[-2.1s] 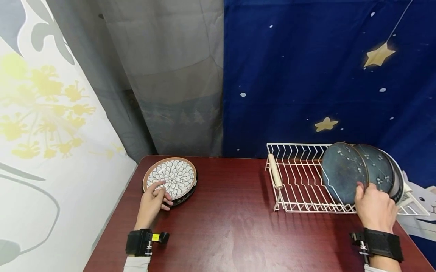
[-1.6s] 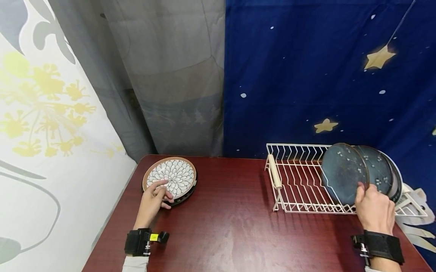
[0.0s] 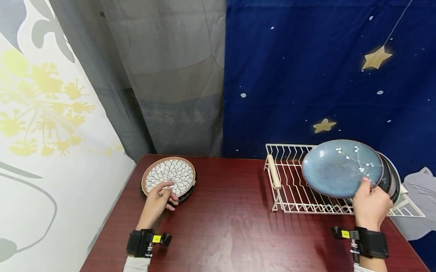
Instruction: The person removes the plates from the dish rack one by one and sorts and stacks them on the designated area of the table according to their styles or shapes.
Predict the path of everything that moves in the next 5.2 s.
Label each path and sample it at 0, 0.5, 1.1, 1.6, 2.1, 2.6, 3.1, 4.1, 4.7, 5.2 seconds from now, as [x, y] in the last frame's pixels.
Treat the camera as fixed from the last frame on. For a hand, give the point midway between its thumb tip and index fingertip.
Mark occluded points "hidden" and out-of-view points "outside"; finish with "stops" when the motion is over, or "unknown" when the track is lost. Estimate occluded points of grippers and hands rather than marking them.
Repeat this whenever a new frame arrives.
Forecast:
blue plate with white blossoms: [342, 168] [331, 167] [305, 165] [286, 163] [264, 166] [248, 171] [237, 176] [233, 184] stops
left hand: [176, 185] [179, 186] [188, 185] [207, 178] [224, 170] [226, 171] [216, 175] [216, 188] stops
right hand: [369, 189] [356, 183] [332, 182] [314, 179] [293, 180] [275, 184] [261, 187] [258, 190] stops

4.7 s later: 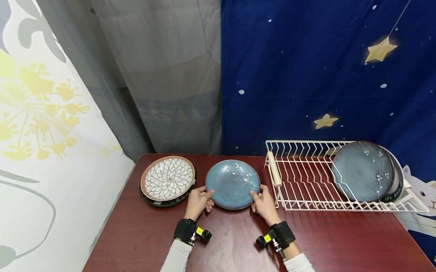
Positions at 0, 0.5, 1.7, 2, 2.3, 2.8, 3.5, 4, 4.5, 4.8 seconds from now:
blue plate with white blossoms: [362, 172] [362, 172] [362, 172] [362, 172] [363, 172] [362, 171] [364, 170] [370, 163] [359, 164] [350, 165]
left hand: [215, 189] [215, 188] [216, 181] stops
right hand: [257, 188] [257, 189] [331, 177] [390, 171] [396, 179] [390, 182] [391, 181] [400, 176] [386, 180] [373, 180]

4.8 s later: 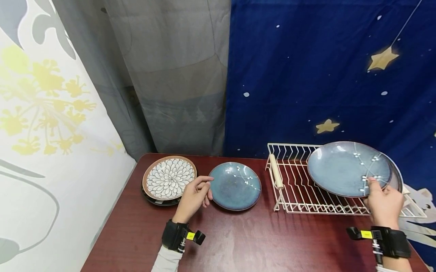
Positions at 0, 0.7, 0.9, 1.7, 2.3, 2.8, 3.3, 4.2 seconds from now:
blue plate with white blossoms: [349, 169] [316, 167] [309, 166] [278, 163] [259, 165] [247, 168] [239, 175] [234, 183]
left hand: [215, 181] [216, 182] [218, 182] [231, 175] [236, 166] [228, 172] [221, 179] [215, 182]
right hand: [372, 185] [341, 180] [333, 179] [303, 173] [284, 175] [272, 179] [265, 175] [261, 184]

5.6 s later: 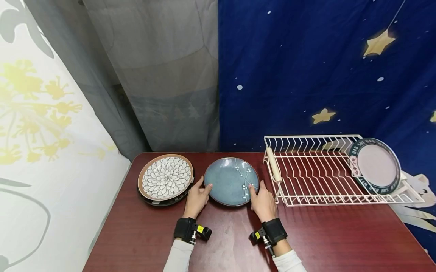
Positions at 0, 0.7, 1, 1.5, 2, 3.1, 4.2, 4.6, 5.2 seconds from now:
white plate with teal lettered rim: [375, 166] [375, 166] [375, 166] [375, 166] [375, 166] [377, 163] [377, 158] [365, 157] [335, 154]
right hand: [260, 182] [255, 186] [295, 181] [377, 166] [401, 168] [400, 168] [397, 173] [387, 171] [356, 164]

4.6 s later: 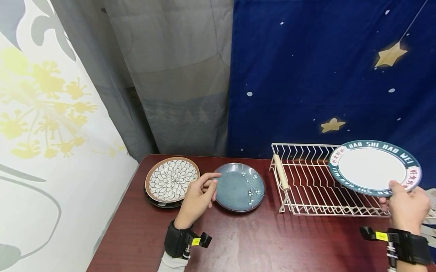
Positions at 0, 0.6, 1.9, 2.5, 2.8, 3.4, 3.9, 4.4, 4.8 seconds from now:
white plate with teal lettered rim: [375, 168] [344, 163] [296, 164] [273, 166] [265, 168] [253, 172] [246, 176] [242, 182] [241, 188]
right hand: [398, 183] [365, 174] [318, 175] [295, 175] [287, 177] [274, 179] [267, 184] [268, 186] [265, 190]

